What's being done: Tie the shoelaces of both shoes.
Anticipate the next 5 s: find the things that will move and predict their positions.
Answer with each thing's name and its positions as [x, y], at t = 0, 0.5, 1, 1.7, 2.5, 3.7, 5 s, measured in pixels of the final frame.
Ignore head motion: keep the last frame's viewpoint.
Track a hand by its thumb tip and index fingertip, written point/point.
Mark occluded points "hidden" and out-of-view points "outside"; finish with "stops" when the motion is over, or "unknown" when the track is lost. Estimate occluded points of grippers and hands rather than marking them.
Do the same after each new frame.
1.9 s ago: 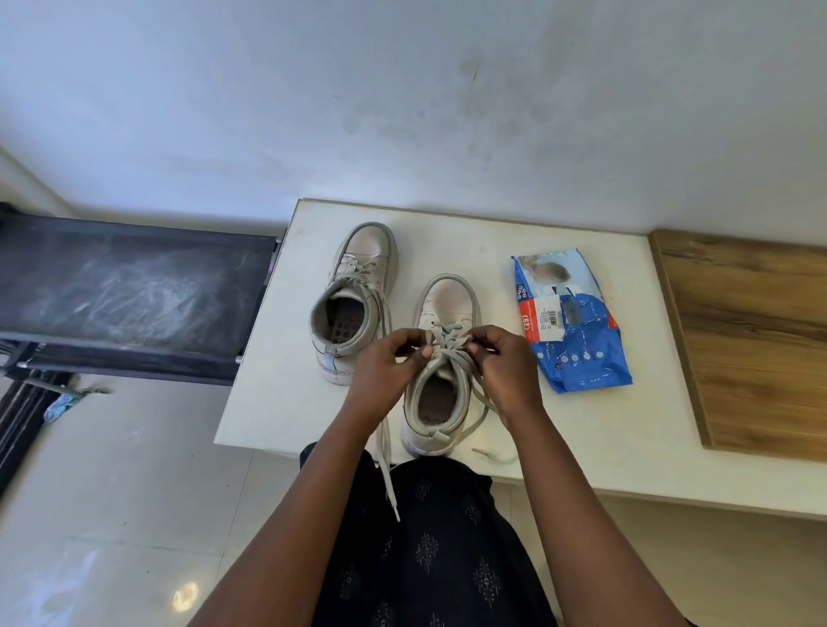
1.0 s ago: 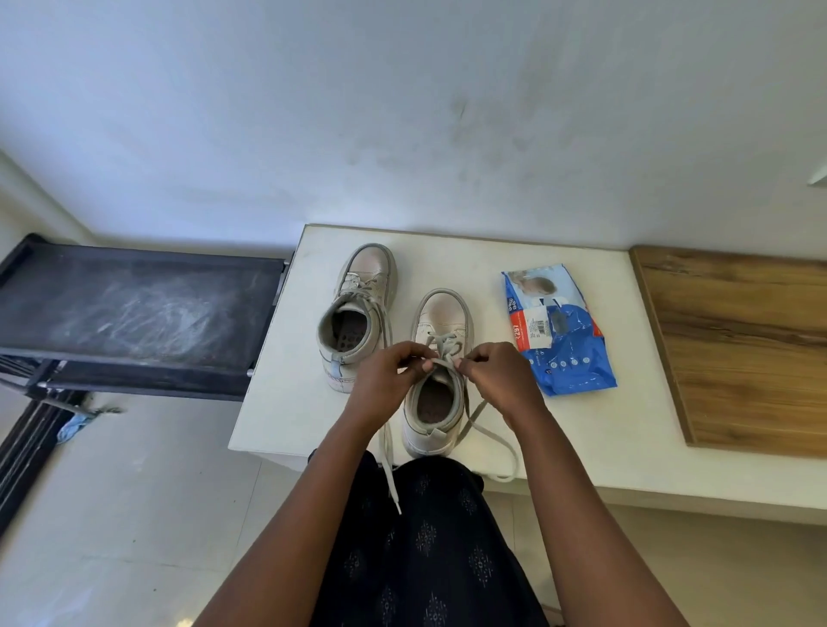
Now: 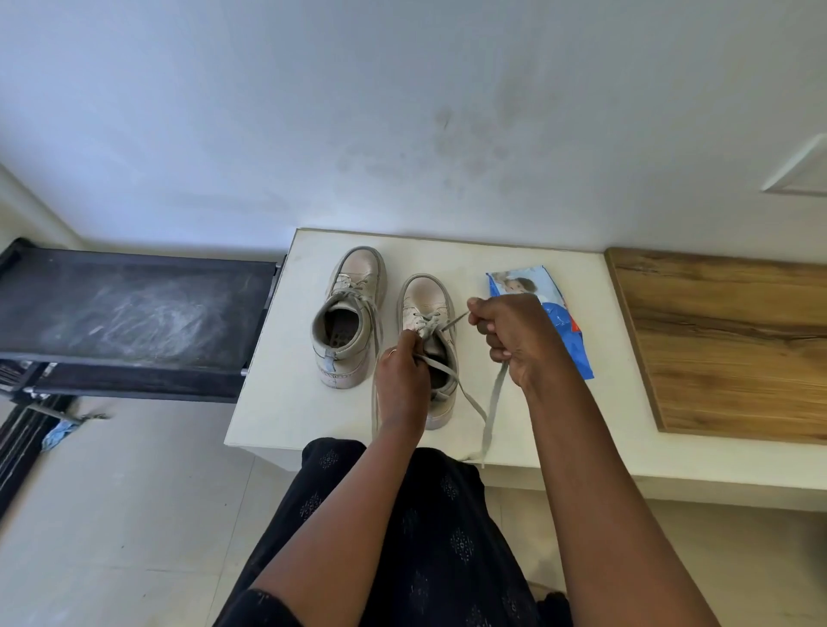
beige lace-up sneaker: [429, 353] [428, 353] [428, 350] [429, 347] [428, 352] [430, 355] [441, 380]
left hand: [404, 355]/[416, 349] [417, 344]/[416, 345] [371, 222]/[412, 248] [431, 225]/[418, 210] [420, 327]/[416, 339] [418, 296]/[420, 290] [475, 113]/[489, 95]
right hand: [470, 300]/[473, 319] [499, 307]/[486, 295] [404, 349]/[460, 345] [399, 355]/[452, 344] [443, 326]/[437, 328] [441, 302]/[466, 281] [501, 83]/[511, 54]

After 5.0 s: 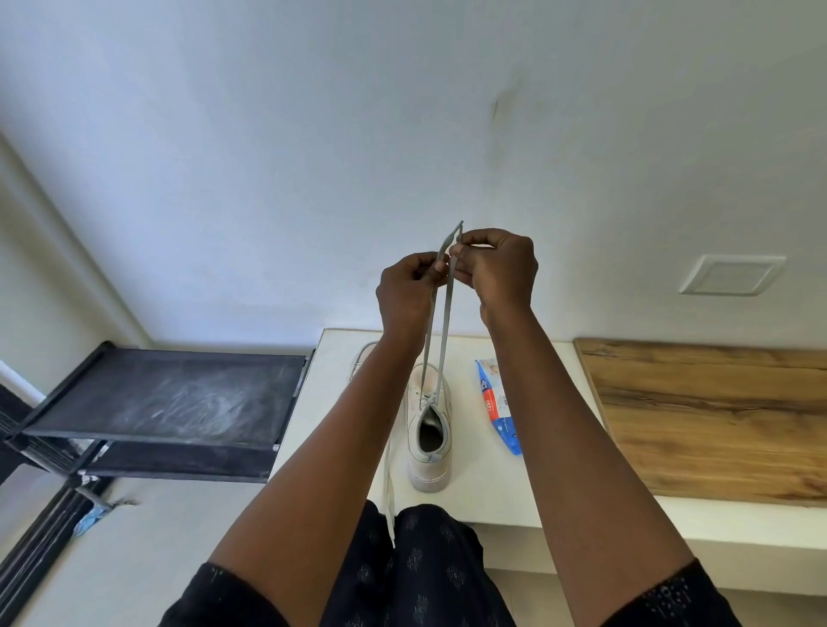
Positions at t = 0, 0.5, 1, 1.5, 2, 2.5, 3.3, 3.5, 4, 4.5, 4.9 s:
left hand: [442, 267]/[448, 260] [439, 273]/[438, 273] [448, 263]/[446, 277] [436, 266]/[439, 268] [432, 290]/[425, 266] [447, 282]/[449, 266] [387, 292]/[392, 295] [413, 303]/[412, 304] [369, 361]/[354, 371] [329, 416]/[326, 425] [338, 429]/[318, 429]
right hand: [454, 253]/[457, 242] [445, 246]/[440, 243] [446, 254]/[450, 253] [447, 268]/[448, 264] [454, 272]/[447, 269] [453, 275]/[449, 275] [493, 317]/[503, 300] [482, 312]/[472, 317] [492, 369]/[499, 370] [511, 389]/[519, 390] [512, 401]/[517, 403]

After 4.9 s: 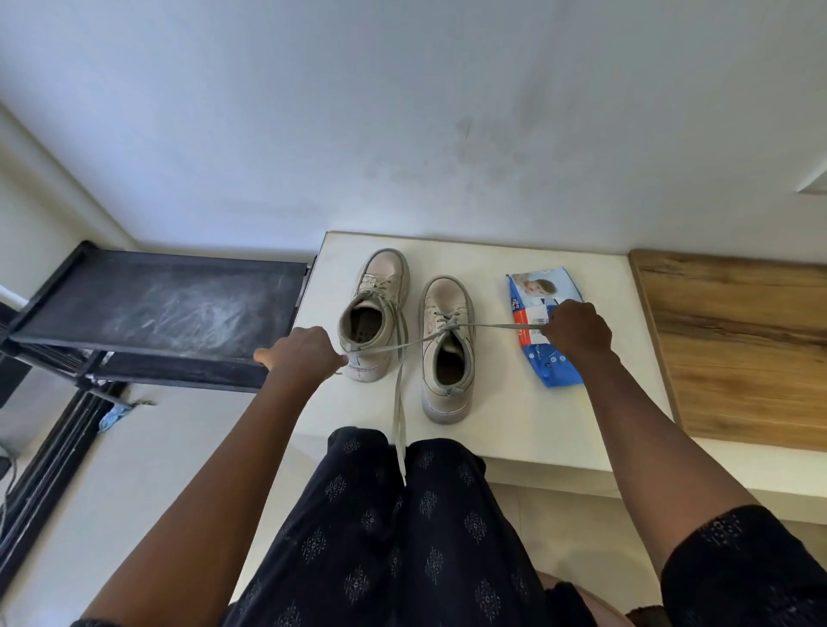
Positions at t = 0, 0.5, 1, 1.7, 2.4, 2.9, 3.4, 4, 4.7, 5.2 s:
left hand: [340, 353]/[317, 352] [445, 335]/[436, 330] [419, 337]/[428, 335] [429, 310]/[437, 327] [449, 303]/[446, 294] [452, 300]/[458, 306] [454, 302]/[456, 310] [445, 299]/[450, 308] [445, 300]/[452, 308] [449, 320]/[428, 299]
right hand: [552, 327]/[557, 329] [464, 326]/[457, 322] [480, 325]/[471, 330] [485, 320]/[485, 332] [465, 295]/[466, 280] [455, 288]/[456, 280] [458, 305]/[458, 295] [486, 289]/[484, 287] [454, 304]/[457, 291] [454, 306]/[454, 297]

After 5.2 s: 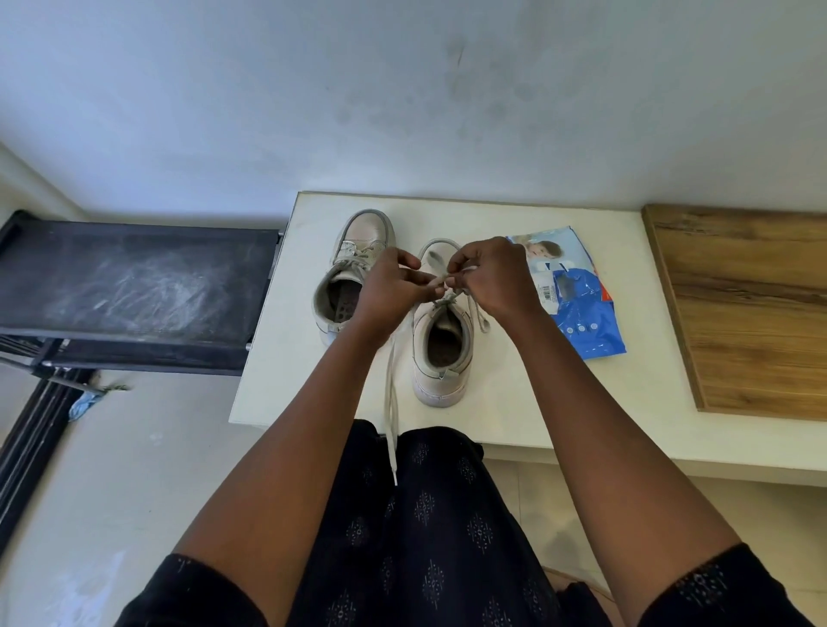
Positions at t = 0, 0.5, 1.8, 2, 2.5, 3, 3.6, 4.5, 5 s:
beige lace-up sneaker: [443, 328] [444, 327] [443, 323] [444, 323] [456, 320] [462, 313] [469, 307] stops
beige lace-up sneaker: [351, 282] [351, 282] [351, 282] [351, 282] [351, 282] [359, 286] [366, 305] [365, 316] [371, 315]
left hand: [442, 292]/[417, 268] [441, 284]/[438, 257] [434, 308]/[431, 313] [432, 311]/[435, 311] [435, 314]/[448, 310] [365, 268]/[386, 255] [327, 311]/[352, 276] [323, 306]/[342, 310] [351, 294]/[357, 282]
right hand: [447, 275]/[447, 265] [463, 281]/[447, 277] [476, 296]/[465, 301] [472, 297]/[461, 303] [479, 282]/[470, 276] [463, 275]/[449, 261] [375, 313]/[394, 296] [395, 279]/[403, 288] [386, 288]/[372, 286]

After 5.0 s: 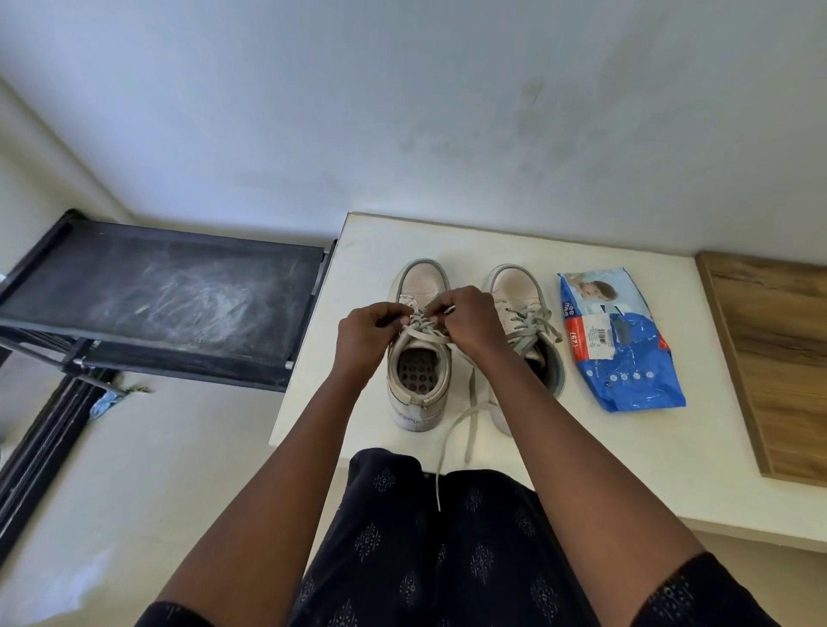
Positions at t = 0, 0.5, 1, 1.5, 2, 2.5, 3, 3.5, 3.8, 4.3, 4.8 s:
left hand: [404, 323]/[412, 311] [402, 323]/[417, 316] [402, 314]/[411, 307] [402, 344]/[411, 328] [394, 324]/[416, 321] [402, 318]/[413, 315] [400, 329]/[407, 327] [394, 312]/[401, 309] [404, 363]/[393, 325] [401, 364]/[397, 334] [408, 361]/[396, 329]
right hand: [439, 319]/[425, 316] [439, 312]/[426, 312] [441, 323]/[427, 318] [448, 315]/[432, 309] [451, 309]/[436, 305] [452, 328]/[445, 323] [443, 330]/[444, 326] [438, 352]/[452, 356] [432, 408]/[462, 382] [467, 311]/[468, 332] [450, 284]/[454, 299]

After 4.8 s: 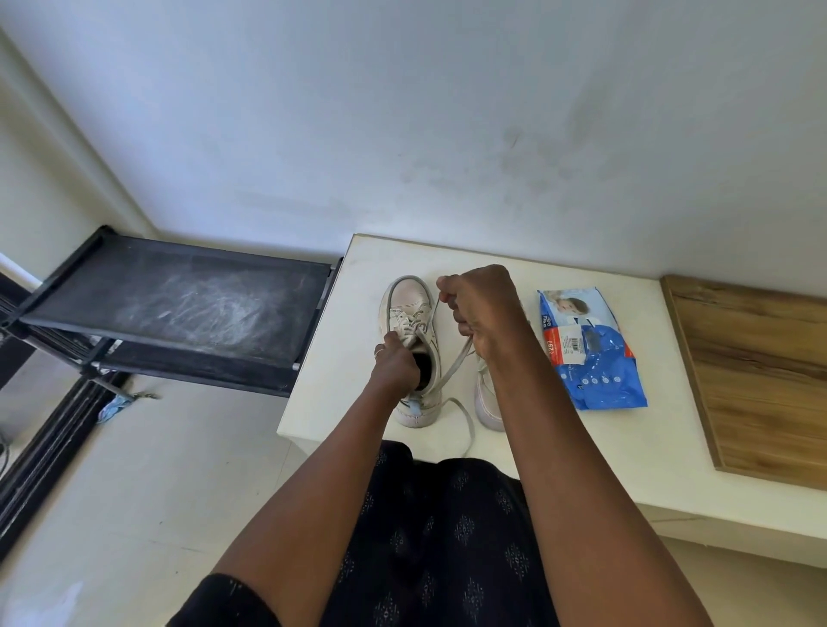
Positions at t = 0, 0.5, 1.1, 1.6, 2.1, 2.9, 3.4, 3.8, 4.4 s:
left hand: [403, 360]/[394, 333] [402, 353]/[392, 362] [380, 281]/[377, 288] [380, 242]/[384, 213] [319, 276]/[323, 269] [394, 356]/[397, 363] [391, 329]/[403, 336] [394, 326]/[398, 319] [398, 256]/[386, 241]
right hand: [440, 288]/[442, 299] [471, 348]/[443, 339] [395, 350]/[436, 344] [390, 349]/[431, 344] [390, 346]/[432, 338] [422, 335]/[424, 340] [442, 333]/[432, 336] [418, 327]/[422, 324] [436, 234]/[431, 231]

